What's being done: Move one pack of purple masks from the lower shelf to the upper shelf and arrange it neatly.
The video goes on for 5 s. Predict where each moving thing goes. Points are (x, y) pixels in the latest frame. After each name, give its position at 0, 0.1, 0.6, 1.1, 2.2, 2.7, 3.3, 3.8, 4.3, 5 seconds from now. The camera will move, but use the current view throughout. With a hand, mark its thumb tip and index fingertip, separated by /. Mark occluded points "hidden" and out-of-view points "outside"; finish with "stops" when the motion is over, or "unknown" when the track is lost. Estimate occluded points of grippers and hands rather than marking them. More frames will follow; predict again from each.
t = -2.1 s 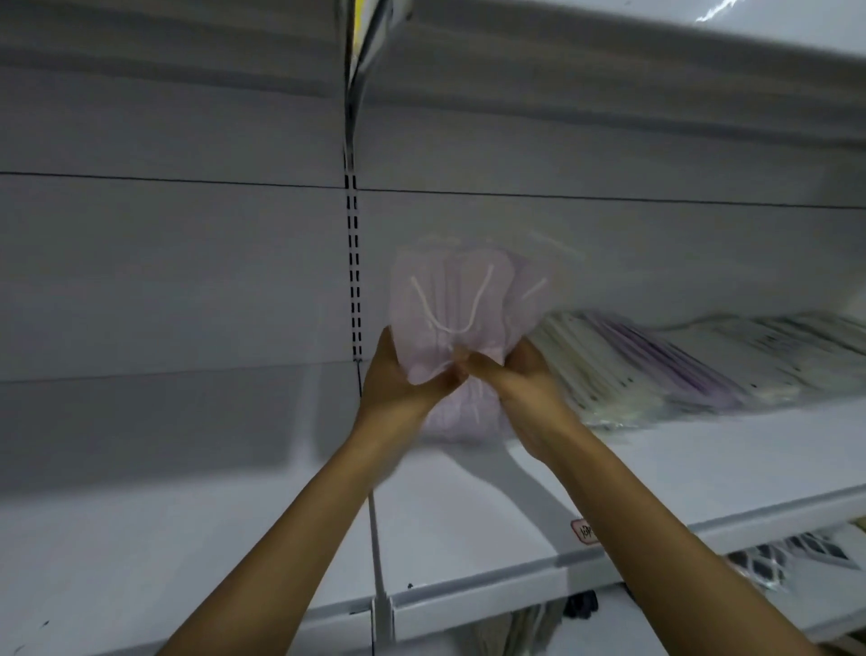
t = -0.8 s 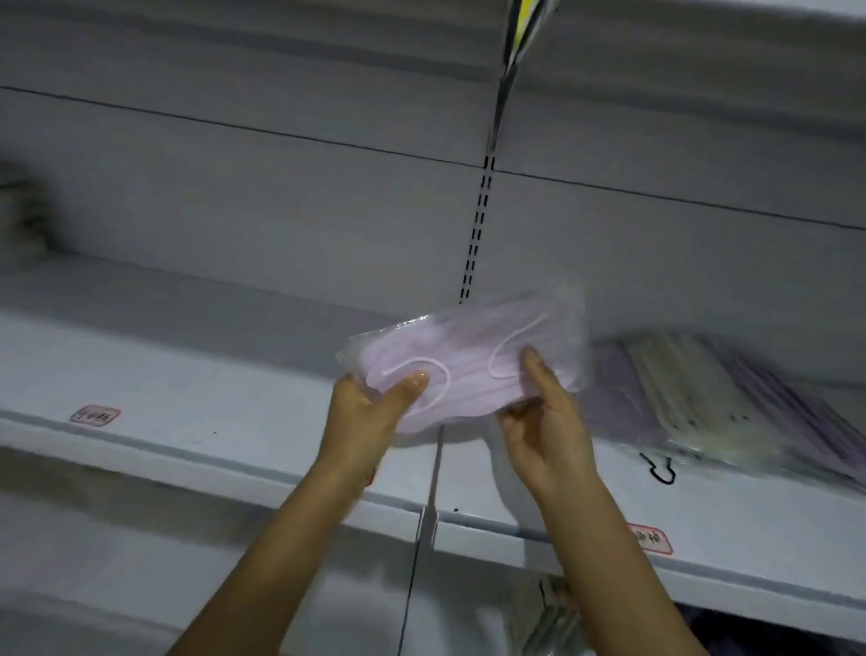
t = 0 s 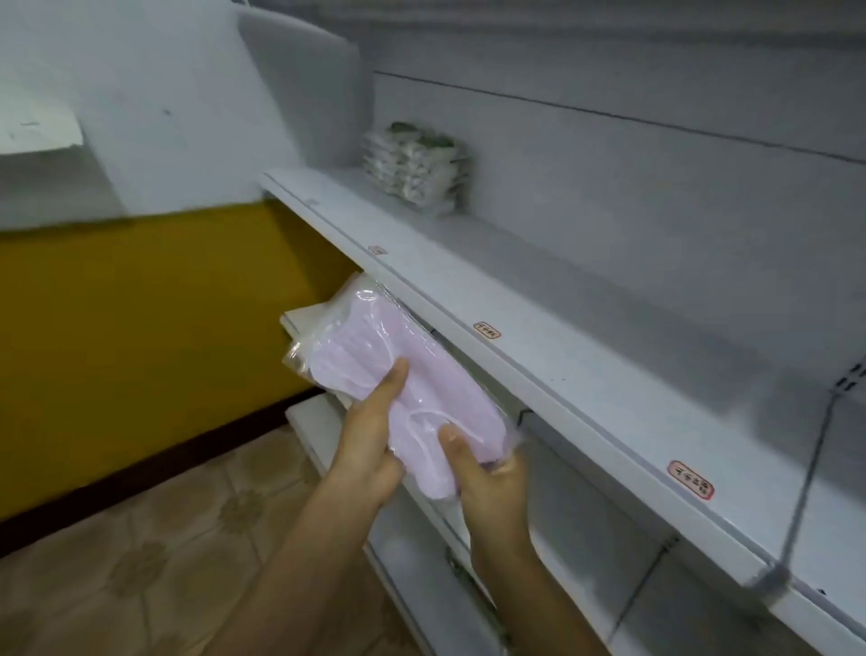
pack of purple masks: (403, 388) (377, 378) (288, 298) (388, 234) (543, 283) (547, 283) (556, 272) (510, 255) stops
left hand: (408, 364)/(417, 360) (364, 347)/(376, 344) (217, 238)/(241, 241) (288, 178)/(285, 173) (470, 237)/(481, 219) (470, 238)/(481, 221) (468, 227)/(490, 217) (653, 365)/(701, 338) outside outside
right hand: (442, 429)/(455, 405) (392, 415)/(407, 391) (243, 296)/(255, 290) (368, 207)/(366, 207) (536, 237)/(549, 251) (556, 249)/(558, 256) (547, 235)/(543, 238) (764, 354)/(755, 372) outside outside

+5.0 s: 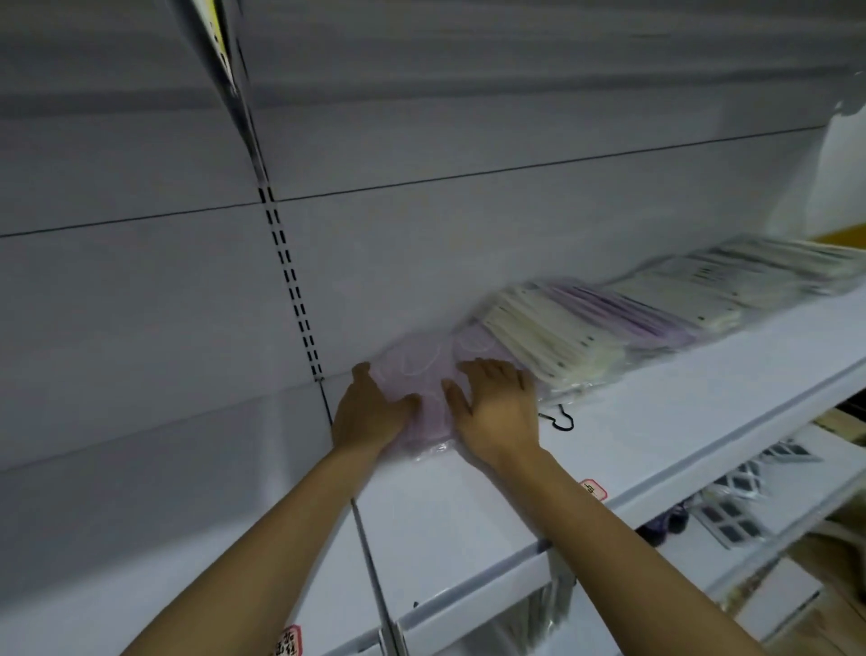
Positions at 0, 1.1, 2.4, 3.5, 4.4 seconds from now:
pack of purple masks: (426, 385) (347, 380) (207, 399) (185, 401) (210, 461)
left hand: (417, 391)/(371, 365) (328, 378)/(328, 376) (104, 431)/(68, 394) (39, 440)/(9, 408) (77, 499)/(48, 453)
right hand: (445, 389)/(462, 389) (415, 416)/(433, 401) (98, 441)/(151, 386) (207, 434)/(210, 417) (174, 479)/(201, 441)

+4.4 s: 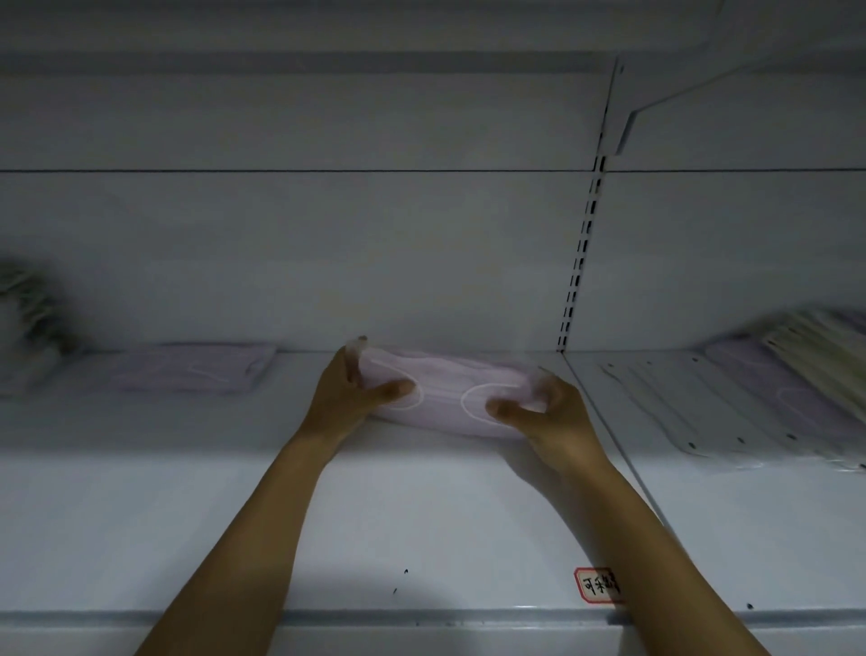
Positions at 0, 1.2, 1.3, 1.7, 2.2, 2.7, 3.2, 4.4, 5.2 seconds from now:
pack of purple masks: (451, 392) (191, 356) (187, 355) (188, 351) (181, 353) (188, 354) (202, 354) hidden hidden
left hand: (422, 390)/(380, 347) (150, 352)/(112, 328) (132, 341)/(105, 326) (144, 378)/(148, 339) (162, 374)/(174, 345) (160, 380)/(180, 354) (169, 387)/(178, 344) outside/(858, 497) (716, 388)/(700, 372)
right hand: (486, 399)/(505, 375) (241, 352)/(285, 339) (242, 346)/(283, 335) (259, 346)/(270, 344) (175, 375)/(206, 339) (186, 382)/(224, 340) (202, 378)/(260, 331) outside (770, 420)/(746, 403)

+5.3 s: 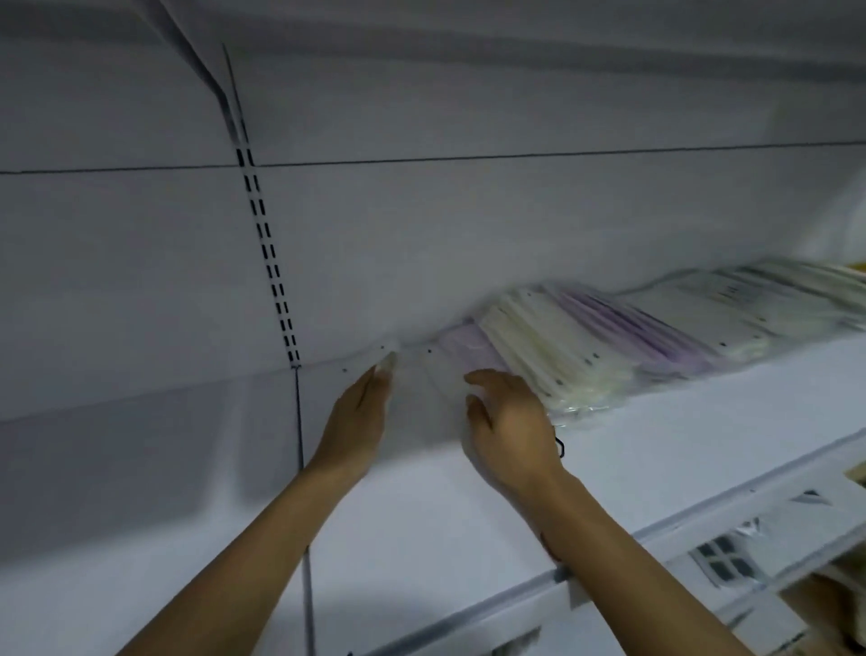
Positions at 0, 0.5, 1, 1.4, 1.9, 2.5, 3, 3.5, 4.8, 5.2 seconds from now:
pack of purple masks: (629, 331) (629, 331) (629, 331) (629, 331) (606, 309) (625, 325) (645, 316) (633, 330) (633, 331) (651, 318)
thin bundle of purple masks: (471, 352) (468, 345) (507, 351) (492, 355) (625, 325) stops
left hand: (391, 365)/(397, 349) (397, 375)/(403, 351) (483, 386)/(464, 352) (505, 410)/(487, 387) (573, 347)/(561, 323) (591, 301)/(575, 298) (618, 289)/(589, 336) (620, 276)/(616, 301) (621, 278)/(619, 304) (604, 257)/(580, 271)
right hand: (473, 396)/(466, 382) (488, 369)/(489, 352) (531, 346)/(523, 348) (502, 356)/(505, 357) (601, 313)/(612, 300) (626, 332)/(632, 330) (658, 305)/(655, 312) (672, 319)/(657, 305) (646, 332)/(651, 334) (684, 307)/(676, 314)

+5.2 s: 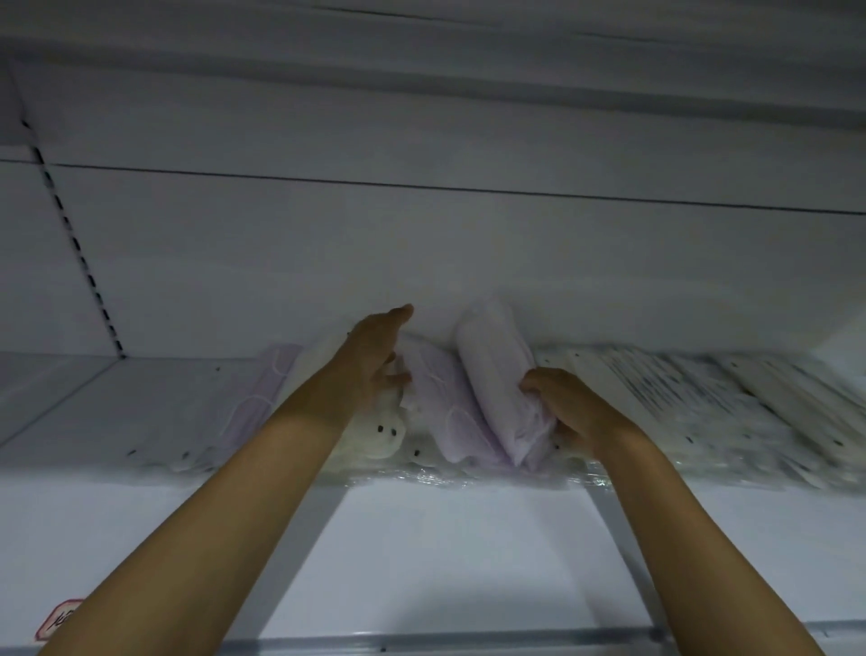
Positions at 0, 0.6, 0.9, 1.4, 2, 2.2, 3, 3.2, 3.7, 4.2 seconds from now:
pack of purple masks: (480, 392) (472, 404) (481, 398) (455, 381) (423, 380) (393, 365) (359, 363) (358, 364) (370, 374) (378, 373)
left hand: (413, 307)/(406, 318) (502, 358)/(473, 372) (512, 365)/(474, 363) (459, 363)/(429, 336) (444, 337)/(431, 360) (401, 355)/(398, 349) (354, 346)/(370, 345) (354, 346)/(365, 344) (366, 356)/(369, 346) (375, 353)/(365, 328)
right hand: (514, 388)/(509, 394) (503, 357)/(480, 377) (558, 343)/(522, 361) (556, 365)/(543, 367) (423, 407)/(399, 377) (446, 385)/(428, 376) (502, 416)/(532, 430) (548, 390)/(556, 410) (475, 450)/(501, 424) (598, 362)/(611, 389)

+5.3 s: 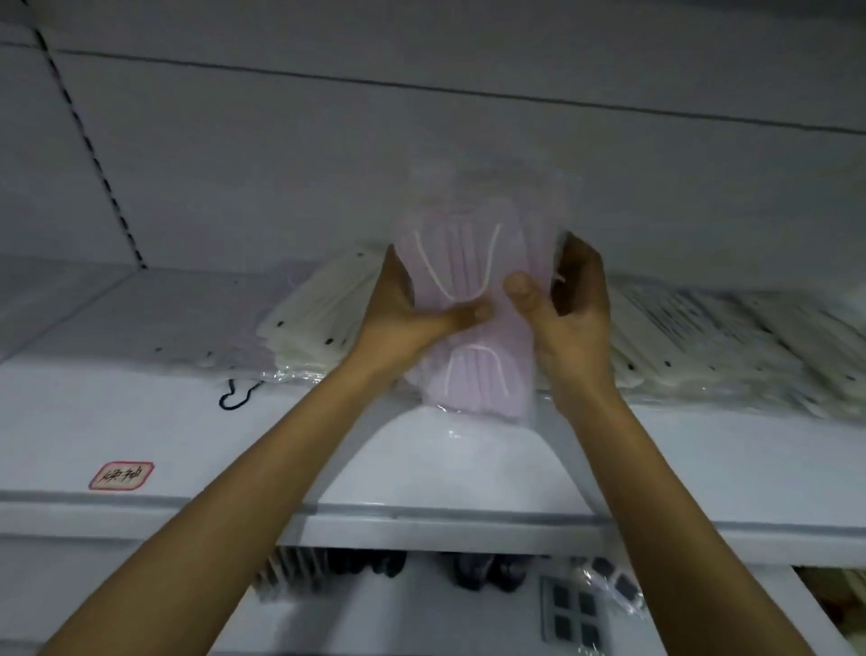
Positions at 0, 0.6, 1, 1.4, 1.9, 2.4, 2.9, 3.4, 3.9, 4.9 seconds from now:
pack of purple masks: (476, 300) (467, 297) (138, 332) hidden hidden hidden outside outside outside outside
left hand: (490, 312)/(447, 253) (469, 353)/(438, 316) (226, 393)/(217, 345) unknown
right hand: (492, 282)/(538, 242) (451, 358)/(458, 325) (221, 448)/(344, 337) unknown

